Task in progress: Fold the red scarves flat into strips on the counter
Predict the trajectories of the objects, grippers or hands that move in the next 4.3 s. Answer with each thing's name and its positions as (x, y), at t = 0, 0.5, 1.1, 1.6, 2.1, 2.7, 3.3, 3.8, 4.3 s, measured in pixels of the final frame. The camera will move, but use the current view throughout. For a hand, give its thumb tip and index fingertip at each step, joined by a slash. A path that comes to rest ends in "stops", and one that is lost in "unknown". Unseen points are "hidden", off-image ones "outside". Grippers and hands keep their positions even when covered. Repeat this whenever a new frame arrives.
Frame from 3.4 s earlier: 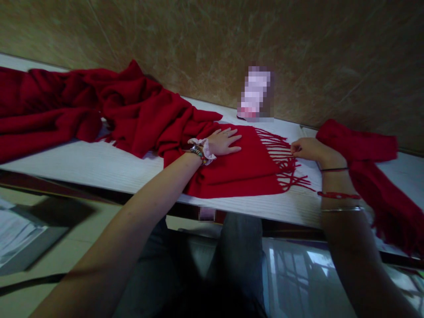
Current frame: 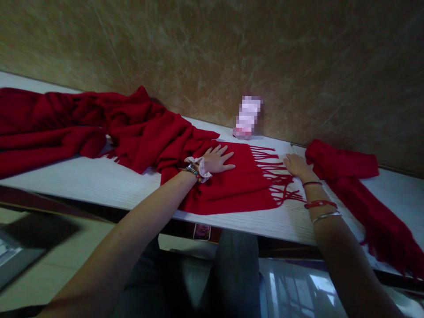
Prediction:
right hand: (284, 157)/(283, 156) (267, 161)/(267, 155) (271, 155)/(270, 153) (265, 170)/(257, 161) (268, 181)/(258, 172) (286, 177)/(276, 171) (283, 182)/(275, 182) (294, 186)/(288, 189) (300, 191)/(296, 194)

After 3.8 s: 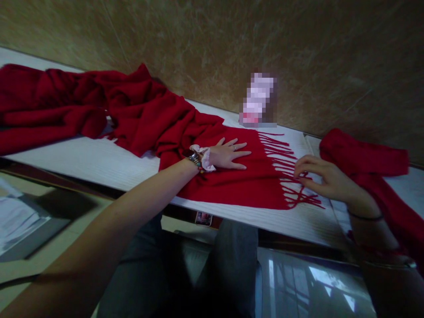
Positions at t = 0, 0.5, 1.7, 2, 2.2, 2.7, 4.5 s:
red fringed scarf: (219, 174) (218, 175) (216, 168) (216, 167) (215, 167) (216, 166) (208, 154)
right hand: (301, 179)/(294, 182) (308, 185)/(302, 188) (300, 195)/(295, 194) (306, 205)/(311, 210) (312, 188)/(314, 194) (305, 185)/(305, 184) (264, 158)/(269, 145)

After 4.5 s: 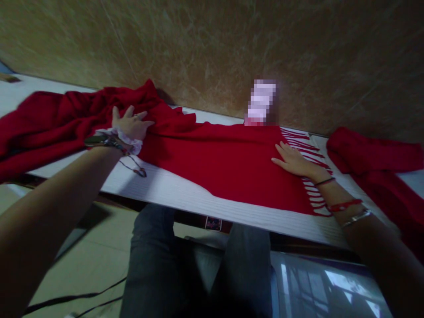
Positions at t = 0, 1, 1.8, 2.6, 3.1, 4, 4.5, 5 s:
red fringed scarf: (215, 159) (222, 162) stops
left hand: (157, 125)/(159, 124) (220, 152)/(224, 139) (216, 155)/(220, 144) (221, 154)/(223, 139) (221, 156)/(223, 144) (219, 156)/(224, 142) (218, 166)/(218, 142) (223, 171)/(229, 152)
right hand: (271, 160)/(275, 146) (252, 180)/(246, 157) (260, 176)/(255, 158) (264, 165)/(262, 148) (270, 167)/(271, 152) (270, 164)/(268, 149) (259, 181)/(251, 163) (257, 198)/(242, 180)

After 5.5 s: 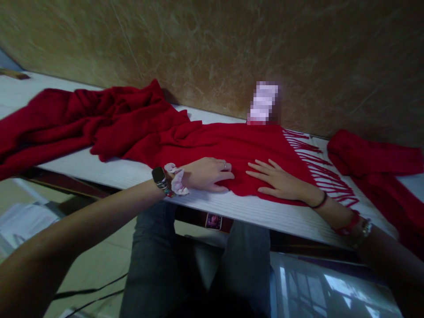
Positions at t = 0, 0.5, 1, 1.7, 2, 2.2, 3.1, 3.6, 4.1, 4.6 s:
red fringed scarf: (227, 155) (229, 153) (223, 158) (223, 159) (223, 160) (224, 160) (225, 160) (223, 162) stops
left hand: (226, 187)/(232, 178) (235, 178)/(237, 176) (169, 169)/(183, 169) (204, 167)/(215, 156) unknown

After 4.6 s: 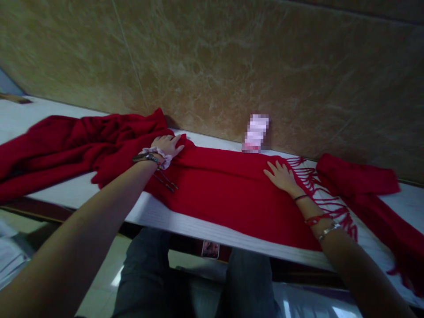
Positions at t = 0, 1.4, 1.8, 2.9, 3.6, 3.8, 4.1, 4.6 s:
left hand: (182, 146)/(179, 137) (213, 165)/(217, 160) (213, 168)/(217, 159) (208, 156)/(208, 150) stops
right hand: (265, 170)/(269, 163) (237, 177)/(235, 166) (238, 177)/(236, 167) (225, 167)/(224, 158) (233, 170)/(232, 161) (214, 176)/(213, 165) (263, 175)/(260, 166) (243, 167)/(242, 157)

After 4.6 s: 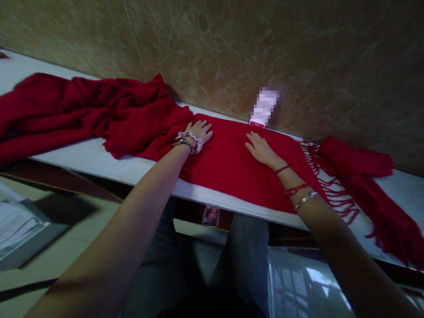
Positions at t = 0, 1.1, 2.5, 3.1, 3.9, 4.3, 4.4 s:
left hand: (211, 131)/(211, 125) (223, 126)/(219, 121) (223, 134)/(221, 127) (191, 149)/(195, 141) (177, 178)/(185, 172) (180, 172)/(189, 168) (182, 175)/(189, 170)
right hand: (246, 144)/(246, 135) (277, 143)/(279, 137) (279, 149)/(279, 143) (233, 166)/(229, 154) (219, 179)/(209, 171) (208, 195)/(197, 180) (208, 194)/(197, 179)

